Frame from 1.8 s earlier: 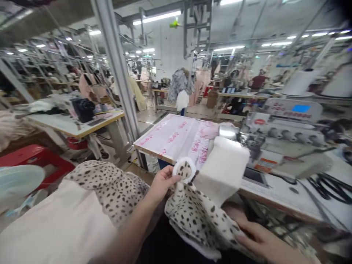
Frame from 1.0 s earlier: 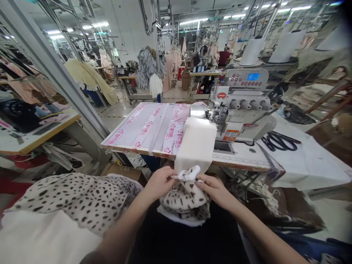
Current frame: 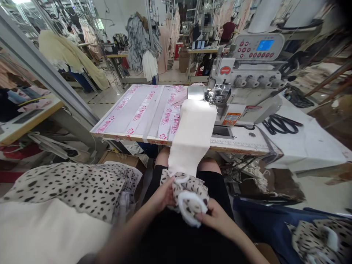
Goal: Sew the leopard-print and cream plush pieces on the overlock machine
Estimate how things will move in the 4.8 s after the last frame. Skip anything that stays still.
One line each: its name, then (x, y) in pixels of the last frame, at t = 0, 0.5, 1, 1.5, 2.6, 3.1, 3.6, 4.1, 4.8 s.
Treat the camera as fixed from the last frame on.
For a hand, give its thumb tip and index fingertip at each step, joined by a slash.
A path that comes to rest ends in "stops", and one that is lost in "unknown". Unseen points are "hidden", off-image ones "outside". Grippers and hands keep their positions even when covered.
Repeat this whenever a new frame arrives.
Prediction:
leopard-print plush piece with white-trimmed ears: (186, 192) (190, 186) (188, 176) (189, 176) (186, 181) (184, 173) (186, 176) (186, 174) (187, 184)
left hand: (173, 176)/(183, 187) (167, 171)/(171, 171) (167, 168)/(168, 163) (165, 169)/(167, 160) (160, 173)/(159, 168) (202, 182)/(199, 185) (195, 184)/(194, 193) (193, 177)/(192, 180) (166, 179)/(165, 181)
right hand: (197, 216)/(193, 213) (215, 195)/(211, 200) (220, 187)/(218, 188) (222, 190)/(219, 189) (214, 191)/(214, 189) (204, 193)/(202, 191) (202, 190)/(201, 186) (201, 190)/(199, 187) (213, 196)/(213, 196)

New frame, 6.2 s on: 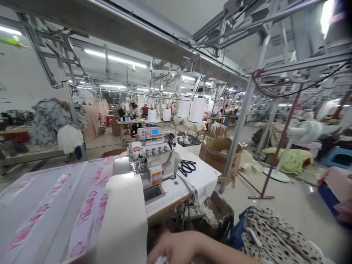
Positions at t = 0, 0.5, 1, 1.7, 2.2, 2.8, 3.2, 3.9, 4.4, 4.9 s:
leopard-print plush piece with white-trimmed ears: (162, 260) (175, 240) (95, 263) (124, 232) (125, 220) (127, 219) (126, 220) (126, 219) (126, 215) (129, 213)
right hand: outside (178, 238)/(165, 217) outside (142, 212)/(144, 217) (137, 227)/(142, 233) (144, 204)/(142, 205) (140, 177)/(141, 177) (142, 173)/(143, 176) (144, 184)/(144, 186) unknown

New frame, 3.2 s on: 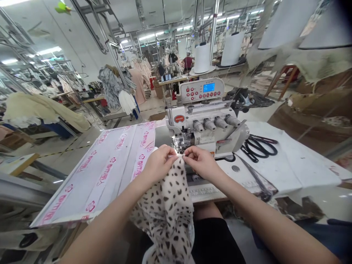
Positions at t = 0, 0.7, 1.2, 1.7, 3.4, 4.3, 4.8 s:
leopard-print plush piece with white-trimmed ears: (168, 209) (168, 203) (167, 202) (171, 200) (161, 186) (156, 172) (153, 185)
cream plush piece: (167, 256) (167, 256) (167, 256) (167, 256) (167, 256) (167, 256) outside
left hand: (175, 156)/(174, 158) (171, 151)/(173, 150) (172, 149)/(173, 148) (169, 152)/(166, 156) (160, 130)/(157, 125) (163, 223)/(160, 210) (141, 254)/(143, 247)
right hand: (184, 157)/(185, 157) (186, 151)/(187, 154) (188, 168)/(188, 168) unknown

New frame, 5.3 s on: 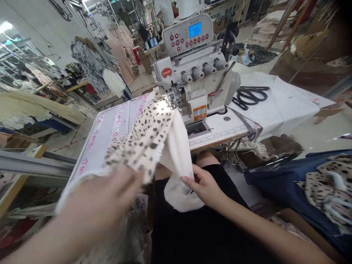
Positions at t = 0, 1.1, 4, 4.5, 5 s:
leopard-print plush piece with white-trimmed ears: (142, 141) (162, 155) (155, 146) (149, 134) (155, 130)
cream plush piece: (180, 165) (182, 147) hidden hidden (126, 159)
left hand: (118, 187)/(141, 175) (180, 214)/(188, 210) unknown
right hand: (183, 178)/(181, 174) (193, 213)/(193, 221) (201, 165)/(195, 171) (193, 148)/(186, 151) (189, 148)/(183, 152)

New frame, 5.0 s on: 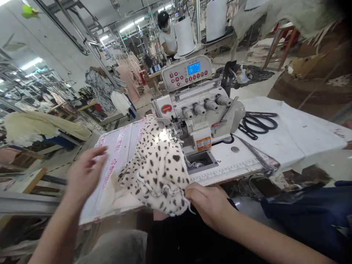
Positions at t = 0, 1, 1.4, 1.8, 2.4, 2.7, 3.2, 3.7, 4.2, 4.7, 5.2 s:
leopard-print plush piece with white-trimmed ears: (155, 170) (167, 167) (166, 175) (162, 176) (161, 178) (160, 177) (165, 152) (155, 150) (151, 155) (146, 156) (146, 153)
cream plush piece: (122, 199) (143, 193) (126, 179) (137, 198) (118, 182) (117, 184) (125, 188) (130, 190) (126, 191) (118, 192) (121, 191)
left hand: (109, 154)/(108, 147) (162, 153)/(160, 156) (174, 163)/(182, 156) (175, 161)/(180, 149) (174, 157)/(175, 148) (174, 156)/(174, 147) (175, 170)/(173, 157) (171, 165)/(174, 151) (174, 159)/(178, 147) (167, 163)/(179, 149) (166, 163)/(177, 148)
right hand: (195, 196)/(187, 200) (194, 200)/(189, 202) (194, 202)/(188, 204) (196, 186)/(187, 190) (193, 177)/(185, 181) (191, 176)/(185, 182) (197, 172)/(188, 164) (182, 165)/(178, 167) (181, 168)/(182, 172) (183, 168)/(185, 173) (181, 168)/(181, 170)

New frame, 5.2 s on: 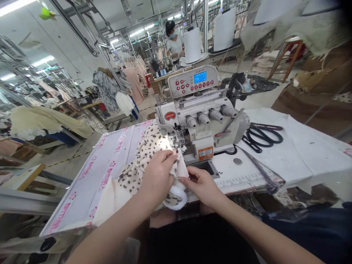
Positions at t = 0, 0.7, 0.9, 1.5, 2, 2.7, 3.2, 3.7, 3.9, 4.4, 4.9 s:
leopard-print plush piece with white-trimmed ears: (146, 160) (144, 164) (150, 155) (158, 165) (165, 159) (162, 157) (158, 164) (155, 158) (155, 160) (156, 160) (159, 157)
cream plush piece: (117, 198) (113, 198) (115, 202) (123, 207) (145, 221) (148, 219) (141, 210) (120, 210) (149, 209) (177, 200) (177, 201)
left hand: (165, 171)/(178, 156) (168, 167)/(178, 153) (157, 176)/(165, 160) (178, 197)/(175, 202) (171, 169)/(174, 169) (174, 171)/(180, 169) (167, 157)/(177, 156) (154, 185)/(155, 177) (150, 184)/(149, 184) (155, 191)/(162, 189) (166, 186)/(170, 176)
right hand: (181, 178)/(181, 180) (178, 179)/(180, 178) (177, 193)/(175, 187) (182, 194)/(182, 192) (183, 196)/(185, 207) (183, 199)/(187, 211) (183, 176)/(185, 185) (180, 178)/(181, 182) (186, 176)/(186, 183) (182, 187)/(187, 191) (190, 195)/(182, 196)

